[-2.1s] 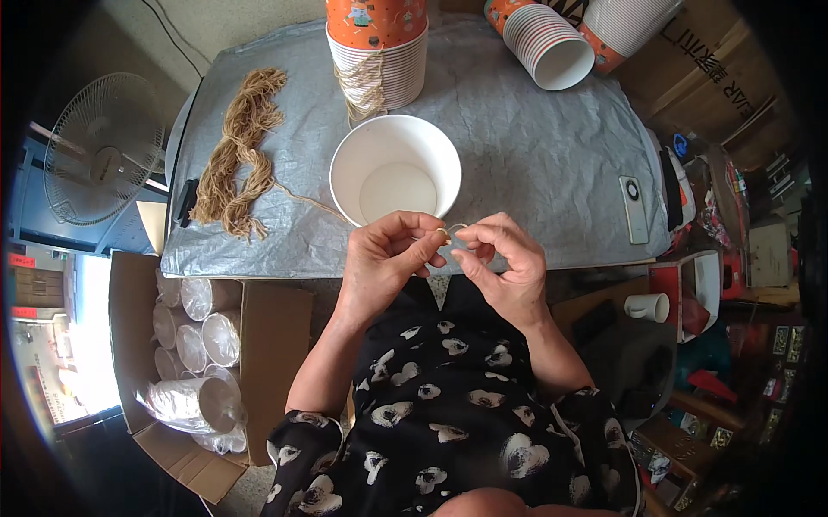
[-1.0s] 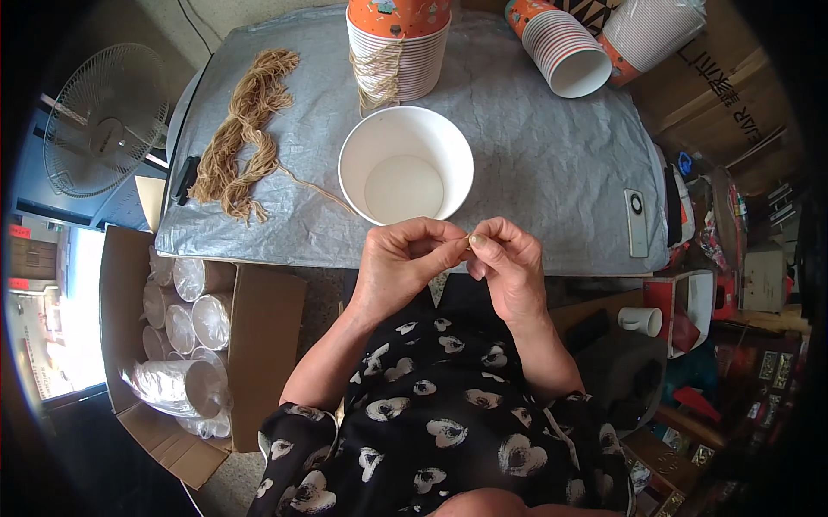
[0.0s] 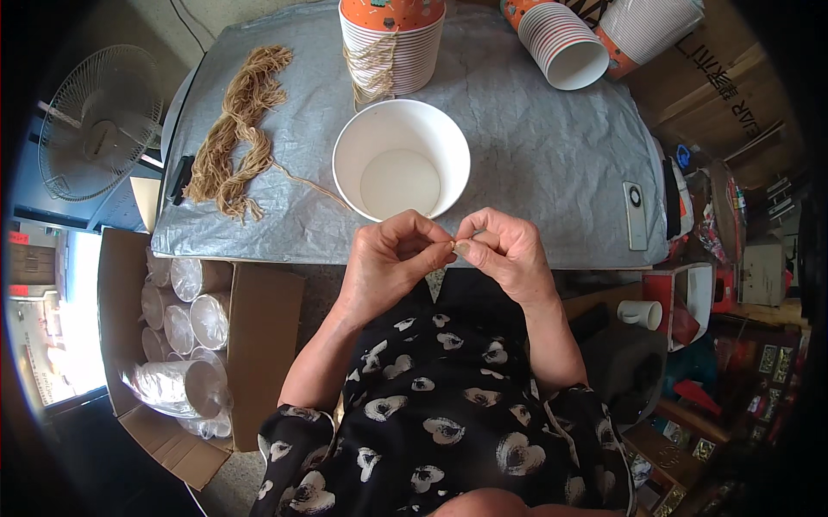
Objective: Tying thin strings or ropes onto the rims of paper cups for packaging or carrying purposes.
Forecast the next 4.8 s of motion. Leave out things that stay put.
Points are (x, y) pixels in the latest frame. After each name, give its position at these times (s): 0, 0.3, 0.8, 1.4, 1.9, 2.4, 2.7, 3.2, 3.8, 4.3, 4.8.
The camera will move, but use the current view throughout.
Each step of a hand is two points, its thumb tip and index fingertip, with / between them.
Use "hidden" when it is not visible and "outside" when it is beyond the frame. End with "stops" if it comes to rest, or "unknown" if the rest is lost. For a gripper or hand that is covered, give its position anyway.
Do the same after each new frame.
piece of jute twine: (454, 242) (458, 239) (453, 236) (458, 232) (462, 234) (463, 227) (462, 227) (460, 230) (460, 230) (465, 232) (468, 233)
left hand: (446, 246)/(442, 244) (447, 242)/(442, 242) (445, 240)/(440, 240) (439, 233)/(440, 223) (441, 237)/(442, 223) (447, 234)/(454, 219) (446, 229)/(456, 219) (446, 232)/(455, 223) (450, 235)/(455, 235) (446, 235)/(448, 222) (443, 234)/(442, 213)
right hand: (460, 244)/(461, 240) (468, 238)/(463, 236) (462, 234)/(454, 232) (478, 221)/(471, 225) (487, 223)/(480, 222) (490, 216)/(475, 219) (478, 225)/(467, 221) (471, 229)/(464, 225) (471, 226)/(465, 225) (483, 222)/(480, 226) (487, 238)/(489, 237)

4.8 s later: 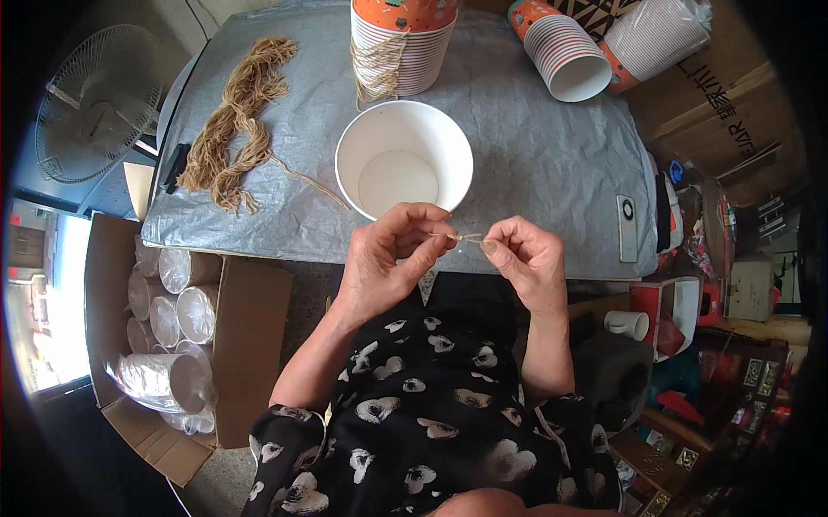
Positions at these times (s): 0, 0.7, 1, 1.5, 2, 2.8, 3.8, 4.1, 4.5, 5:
white paper cup: (404, 162) (403, 163) (402, 161) (381, 158) (394, 168) (396, 167) (395, 165) (396, 163) (392, 159) (390, 159)
piece of jute twine: (467, 238) (481, 255) (494, 238) (501, 206) (469, 215) (450, 206) (458, 202) (453, 202) stops
left hand: (442, 237)/(442, 216) (441, 239)/(449, 227) (432, 227)/(434, 207) (414, 217)/(411, 201) (490, 291)/(489, 271) (436, 228)/(438, 207) (435, 226)/(439, 211) (433, 225)/(437, 210) (423, 222)/(428, 210) (435, 215)/(438, 192)
right hand: (485, 243)/(487, 243) (522, 278)/(526, 282) (597, 274)/(581, 269) (588, 227)/(573, 224) (496, 273)/(486, 267) (464, 212)/(457, 197) (510, 195)/(509, 189) (460, 205)/(462, 200) (533, 196)/(528, 188) (542, 218)/(547, 219)

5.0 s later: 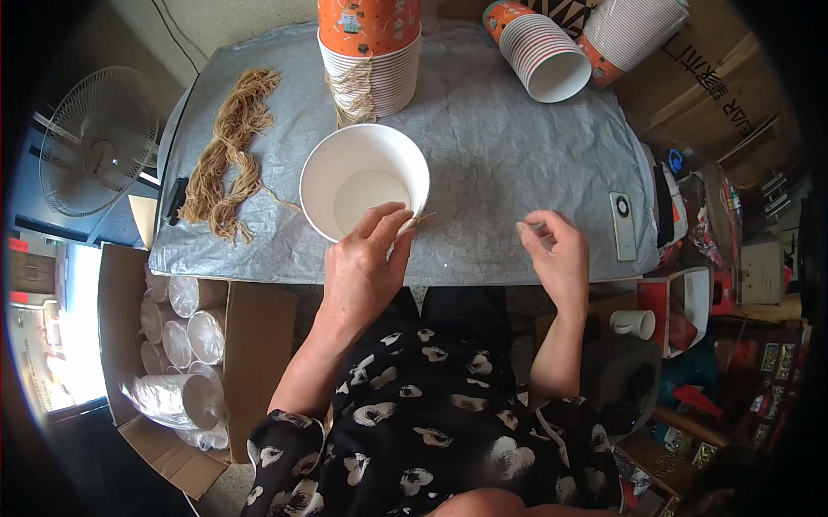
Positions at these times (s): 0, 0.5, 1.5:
right hand: (523, 226)/(530, 227) (404, 239)/(408, 227) (410, 232)/(409, 222)

